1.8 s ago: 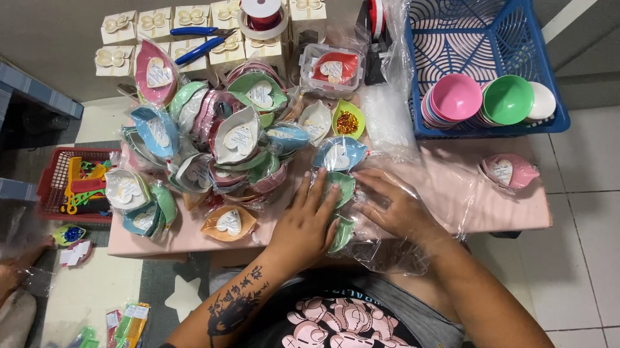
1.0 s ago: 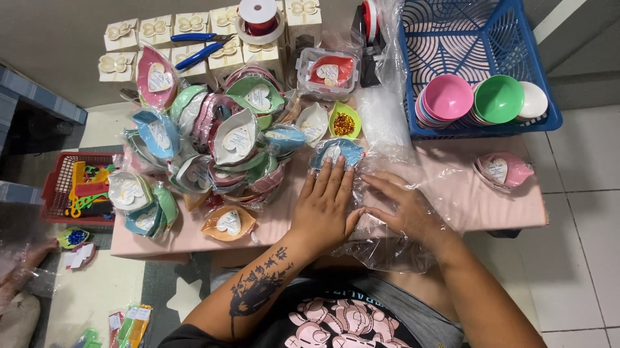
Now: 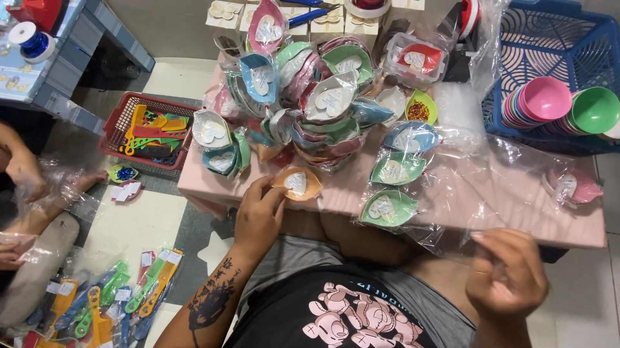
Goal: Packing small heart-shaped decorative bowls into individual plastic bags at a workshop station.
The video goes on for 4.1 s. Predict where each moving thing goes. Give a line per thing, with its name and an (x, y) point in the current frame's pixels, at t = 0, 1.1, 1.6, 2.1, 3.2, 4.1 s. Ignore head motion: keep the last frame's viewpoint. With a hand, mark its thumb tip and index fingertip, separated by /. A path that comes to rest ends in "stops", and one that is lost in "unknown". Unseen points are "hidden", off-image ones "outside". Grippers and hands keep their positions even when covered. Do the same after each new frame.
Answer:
orange leaf-shaped bowl: (297, 184) (411, 219) (412, 231) (444, 219) (426, 231) (434, 214)
large clear plastic bag: (465, 189) (505, 191) stops
left hand: (283, 200)/(283, 189) (381, 215)/(387, 191) (393, 228)/(399, 208) (395, 214)/(407, 197) (395, 218)/(387, 226) (400, 210)/(402, 204)
right hand: (485, 253)/(481, 243) (419, 225)/(422, 206) (436, 218)/(426, 207) (472, 218)/(464, 201) (444, 221)/(458, 234) (442, 224)/(451, 205)

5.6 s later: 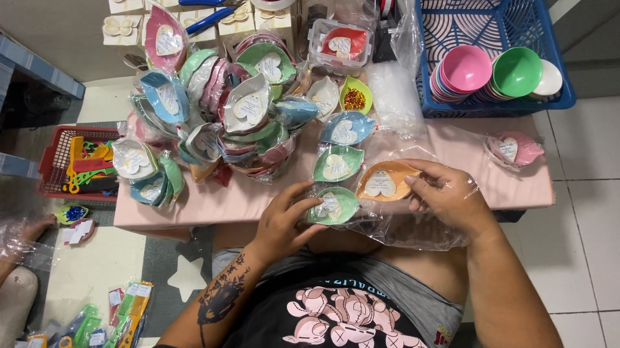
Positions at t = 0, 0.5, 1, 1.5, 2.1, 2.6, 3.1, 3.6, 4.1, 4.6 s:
orange leaf-shaped bowl: (387, 182) (359, 192) (343, 200) (336, 204) (339, 205) (336, 204) stops
left hand: (325, 225)/(322, 200) (325, 224)/(322, 199) (326, 223)/(321, 196) (327, 222)/(322, 195) (346, 226)/(338, 183) (381, 190)/(362, 141) (396, 172)/(368, 118) (392, 170)/(367, 122) (382, 219)/(370, 152) (347, 228)/(339, 187)
right hand: (411, 178)/(406, 161) (383, 190)/(373, 165) (362, 192)/(358, 178) (363, 196)/(362, 192) (365, 187)/(367, 185) (393, 185)/(387, 172) (389, 191)/(383, 176) (388, 189)/(381, 175) (393, 183)/(388, 173) (503, 196)/(502, 184)

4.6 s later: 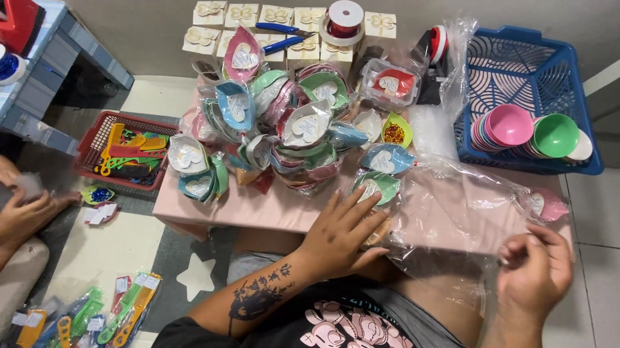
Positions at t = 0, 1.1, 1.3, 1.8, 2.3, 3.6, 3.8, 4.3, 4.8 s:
white leaf-shaped bowl: (187, 154) (192, 156) (200, 169) (178, 178) (248, 213) (566, 245) (513, 237) (435, 195) (424, 173)
lime green leaf-shaped bowl: hidden hidden hidden hidden (254, 199) (315, 223) (317, 219) (324, 242) (374, 233)
left hand: (387, 249)/(383, 210) (195, 166)/(169, 144) (197, 176)/(170, 154) (172, 180)/(150, 170) (253, 212)/(240, 195) (312, 233)/(316, 188) (319, 229)/(317, 193) (343, 252)/(342, 224) (387, 246)/(394, 201)
right hand: (534, 240)/(534, 228) (320, 248)/(313, 234) (315, 250)/(307, 236) (319, 251)/(310, 236) (308, 256)/(316, 200) (607, 268)/outside (548, 251)/(557, 248) (455, 201)/(458, 192) (444, 186)/(453, 165)

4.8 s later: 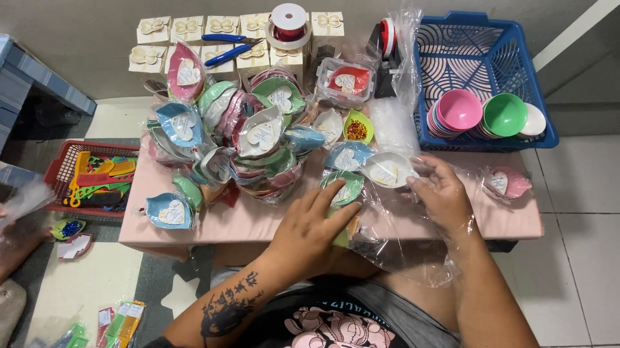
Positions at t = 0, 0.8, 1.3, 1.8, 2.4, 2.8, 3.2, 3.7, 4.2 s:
white leaf-shaped bowl: (388, 170) (353, 153) (363, 162) (365, 160) (367, 159) (384, 152) hidden hidden hidden
lime green leaf-shaped bowl: (340, 237) (331, 226) (330, 228) (315, 216) (294, 197) stops
large clear plastic bag: (402, 215) (391, 195) (396, 202) (402, 204) (399, 206) (400, 206) (399, 205) stops
left hand: (354, 248)/(355, 204) (327, 229)/(343, 202) (330, 229)/(342, 210) (328, 213)/(311, 193) (363, 188)/(363, 166) (381, 156)/(383, 132) (388, 144)/(388, 142) (392, 144)/(392, 142) (377, 147)/(384, 126)
right hand: (408, 182)/(416, 160) (376, 169)/(380, 148) (388, 180)/(390, 163) (386, 171)/(397, 161) (391, 172)/(401, 158) (396, 168)/(402, 161) (386, 166)/(391, 156) (388, 167)/(387, 165) (382, 163)/(385, 172)

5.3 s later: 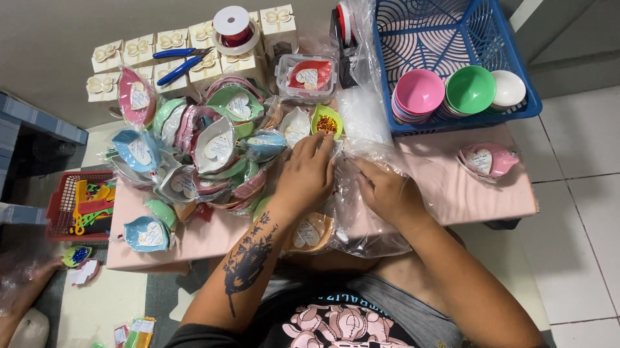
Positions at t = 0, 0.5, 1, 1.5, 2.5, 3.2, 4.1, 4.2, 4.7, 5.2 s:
lime green leaf-shaped bowl: (262, 208) (262, 208) (262, 208) (272, 210) (271, 218) (509, 218) (361, 187) (353, 190) (324, 193) (316, 196)
large clear plastic bag: (370, 201) (373, 203) (378, 206) (379, 214) (379, 214) (379, 214) (385, 206) (383, 206) (385, 210) (383, 213)
left hand: (332, 160)/(331, 136) (347, 171)/(336, 134) (349, 170)/(337, 136) (264, 252)/(264, 235) (257, 267)/(236, 232) (296, 249)/(292, 227) (300, 234)/(300, 203) stops
right hand: (361, 180)/(356, 166) (364, 190)/(365, 168) (367, 192)/(360, 172) (445, 207)/(431, 189) (372, 275)/(378, 270) (507, 239)/(553, 218) (380, 189)/(376, 168) (375, 192)/(369, 171) (347, 214)/(342, 177) (341, 207)/(334, 184)

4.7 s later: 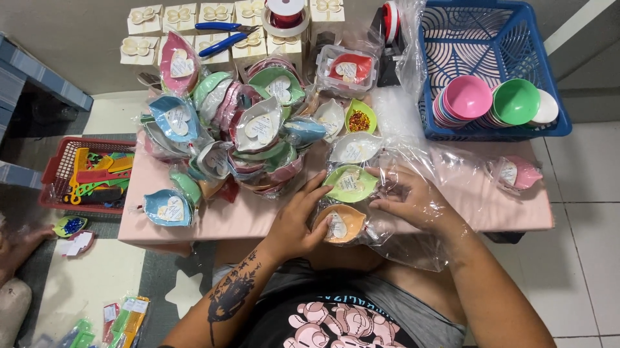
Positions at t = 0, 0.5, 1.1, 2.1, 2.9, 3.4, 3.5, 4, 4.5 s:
grey-white leaf-shaped bowl: (258, 126) (258, 126) (258, 126) (258, 126) (258, 126) (258, 126) (258, 126) (259, 129) (309, 113)
left hand: (329, 220)/(334, 188) (333, 220)/(336, 191) (382, 175)/(377, 141) (381, 181)/(387, 142) (387, 183)/(392, 148) (266, 230)/(272, 219) (261, 226)/(270, 219) (268, 220)/(275, 214) (270, 221)/(276, 214)
right hand: (376, 204)/(372, 168) (370, 196)/(366, 174) (409, 176)/(407, 155) (407, 181)/(397, 166) (424, 199)/(420, 174) (430, 207)/(422, 194) (361, 193)/(346, 186) (270, 118)/(286, 119) (330, 108)/(324, 94)

